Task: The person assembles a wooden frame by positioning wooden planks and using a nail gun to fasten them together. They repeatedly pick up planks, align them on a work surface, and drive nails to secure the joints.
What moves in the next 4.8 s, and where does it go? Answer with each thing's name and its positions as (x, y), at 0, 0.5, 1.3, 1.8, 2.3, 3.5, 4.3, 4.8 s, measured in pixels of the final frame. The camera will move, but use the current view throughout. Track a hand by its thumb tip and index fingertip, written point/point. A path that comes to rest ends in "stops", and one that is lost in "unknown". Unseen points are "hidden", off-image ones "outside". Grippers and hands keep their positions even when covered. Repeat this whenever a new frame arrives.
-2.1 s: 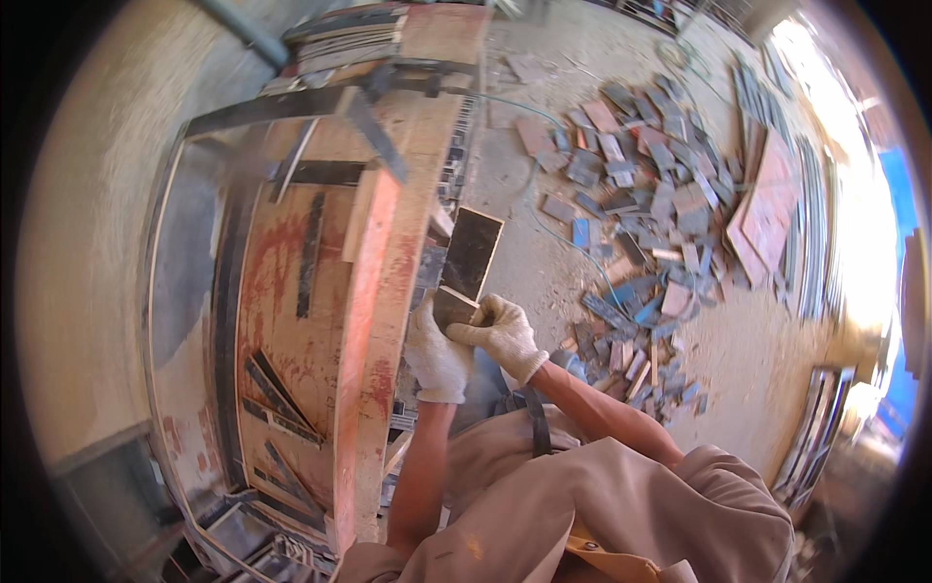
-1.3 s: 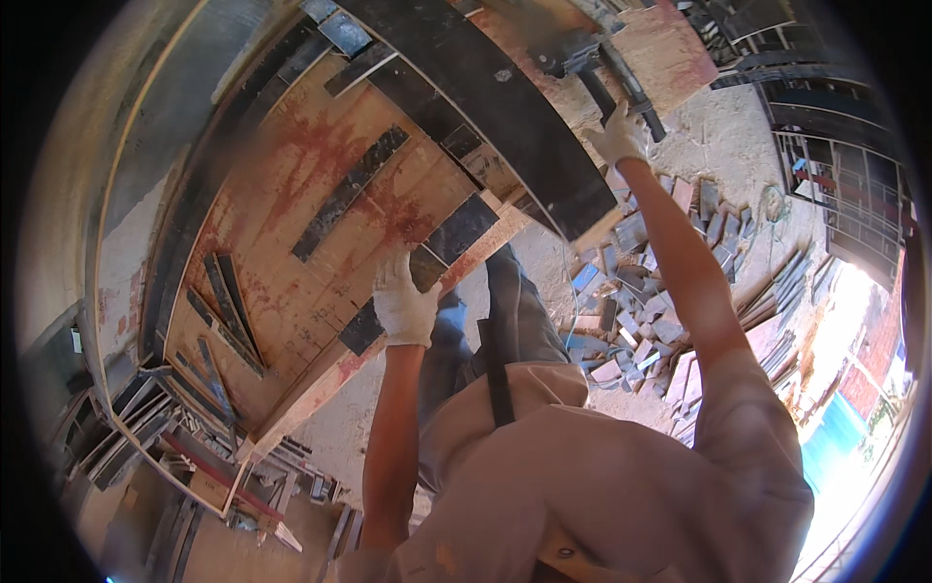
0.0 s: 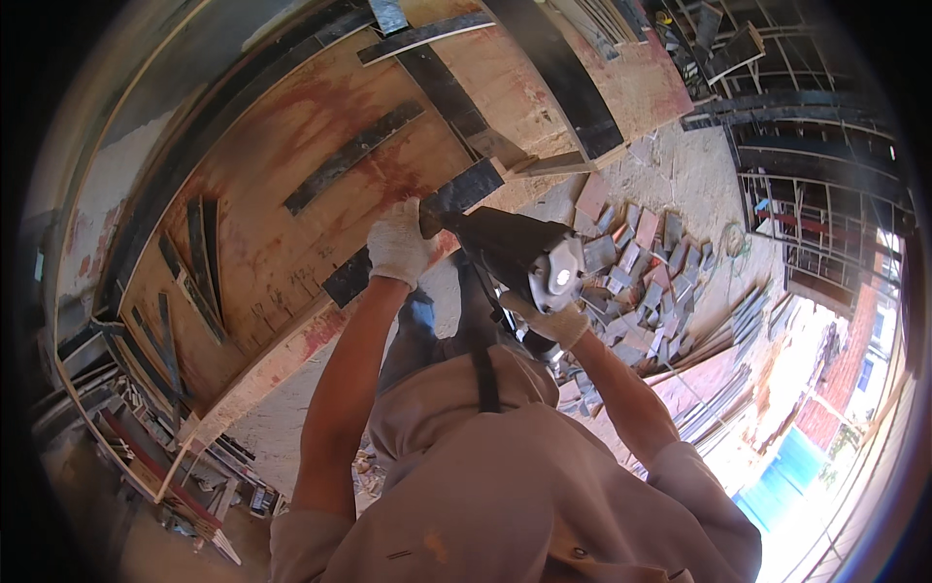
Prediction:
black pneumatic nail gun: (521, 259) (503, 266) (544, 284) (537, 268) (502, 260) (598, 279) (647, 326) (643, 235)
black plywood plank with small splice block: (459, 195) (455, 199) (436, 201) (438, 216) (440, 210) (360, 204) (278, 232) (278, 232)
short black plywood piece: (348, 277) (348, 277) (343, 298) (412, 314) (414, 317) (330, 262) (262, 278) (262, 278)
narrow dark plywood strip: (425, 36) (425, 36) (425, 36) (425, 36) (425, 36) (425, 36) (400, 39) outside
left hand: (434, 232)/(415, 201) (433, 235)/(411, 202) (426, 243)/(406, 223) (428, 263)/(432, 261) (425, 262)/(423, 255) (329, 266)/(318, 264) (387, 76)/(375, 56) (406, 37)/(383, 29)
right hand: (500, 303)/(507, 268) (503, 305)/(501, 268) (539, 321)/(539, 299) (520, 315)/(523, 285) (513, 302)/(509, 279) (588, 317)/(589, 293) (619, 355)/(619, 352) (623, 291)/(624, 293)

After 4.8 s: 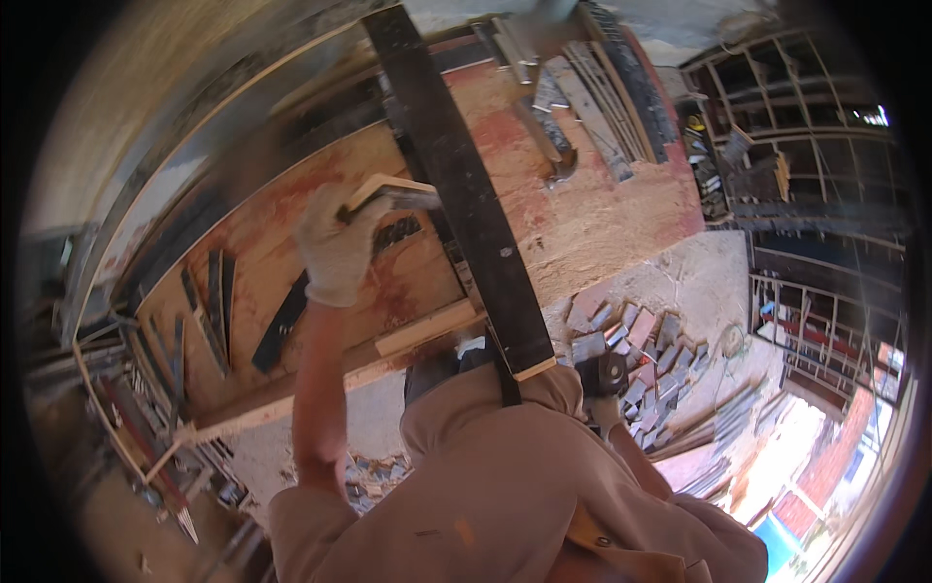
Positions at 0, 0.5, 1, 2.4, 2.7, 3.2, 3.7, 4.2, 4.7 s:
black pneumatic nail gun: (601, 375) (624, 308) (664, 316) (652, 274) (649, 271) (662, 271) (658, 267) (660, 271) (655, 275)
narrow dark plywood strip: (393, 194) (446, 228) (470, 238) hidden hidden hidden hidden (466, 236) (466, 236)
worn speckled black plywood strip: (395, 232) (395, 232) (395, 232) (395, 232) (395, 232) (395, 232) (395, 232) (395, 232) (342, 205)
left hand: (388, 202)/(367, 192) (478, 220)/(475, 199) (484, 251)/(498, 220) (472, 256)/(501, 227) (484, 258)/(508, 231) (477, 258)/(505, 229) (482, 259)/(508, 231) (439, 249)/(430, 209) (373, 222)/(369, 204)
right hand: (583, 407)/(584, 408) (610, 329)/(615, 334) (639, 355)/(633, 363) (623, 342)/(628, 324) (622, 335)/(629, 329) (626, 341)/(626, 316) (628, 344)/(625, 311) (639, 342)/(649, 343) (632, 349)/(632, 323)

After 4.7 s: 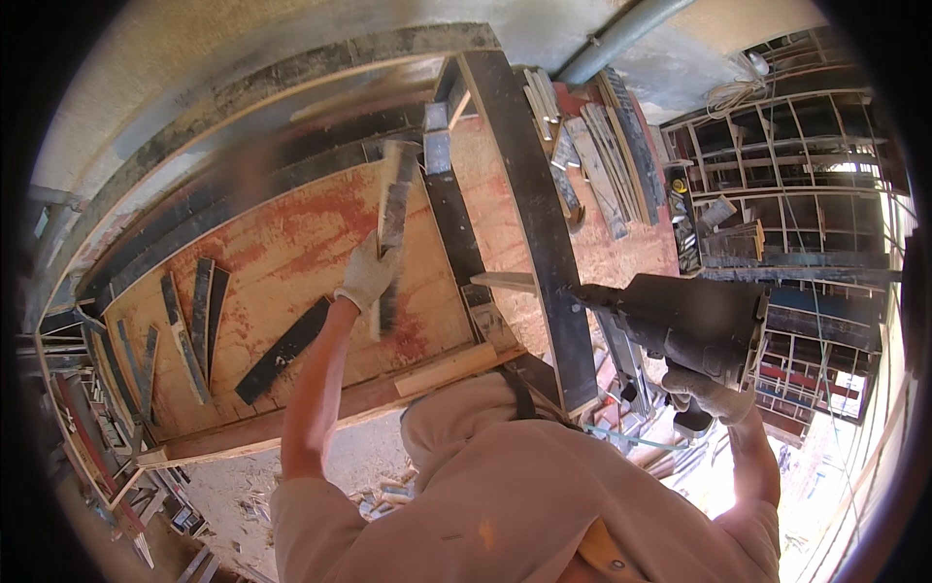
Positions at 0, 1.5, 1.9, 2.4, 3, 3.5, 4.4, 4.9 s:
black pneumatic nail gun: (684, 329) (688, 342) (693, 336) (723, 224) (661, 153) (653, 132) (654, 129) (648, 125)
worn speckled black plywood strip: (390, 233) (481, 165) (491, 146) (459, 169) (459, 166) (460, 166) (465, 162) (472, 168)
left hand: (399, 254)/(393, 235) (494, 179)/(494, 165) (505, 146)/(508, 143) (506, 164)/(518, 149) (498, 167)/(515, 151) (494, 170)/(516, 154) (495, 176)/(517, 150) (399, 289)/(374, 257)
right hand: (664, 386)/(664, 366) (660, 391)/(665, 362) (662, 387)/(666, 370) (698, 279)/(699, 295) (662, 215)/(659, 207) (658, 198)/(644, 188) (661, 195)/(658, 191) (658, 178)/(674, 187)

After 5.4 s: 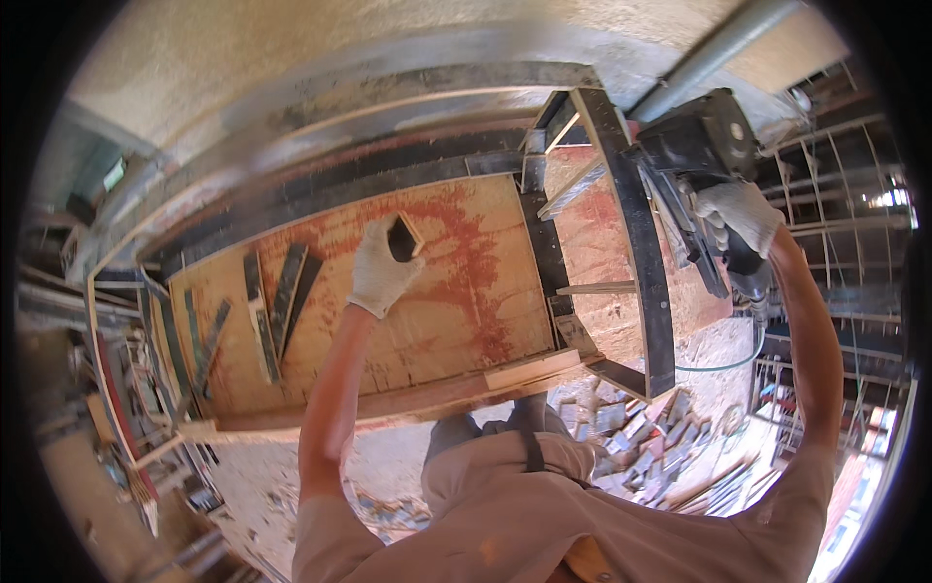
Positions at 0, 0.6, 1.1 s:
black pneumatic nail gun: (696, 157) (700, 180) (703, 178)
black plywood plank with small splice block: (403, 239) (439, 133) (456, 128)
left hand: (417, 258)/(401, 223) (449, 146)/(437, 115) (462, 118)/(450, 105)
right hand: (700, 208)/(704, 213) (688, 231)/(685, 213) (700, 231)/(695, 234)

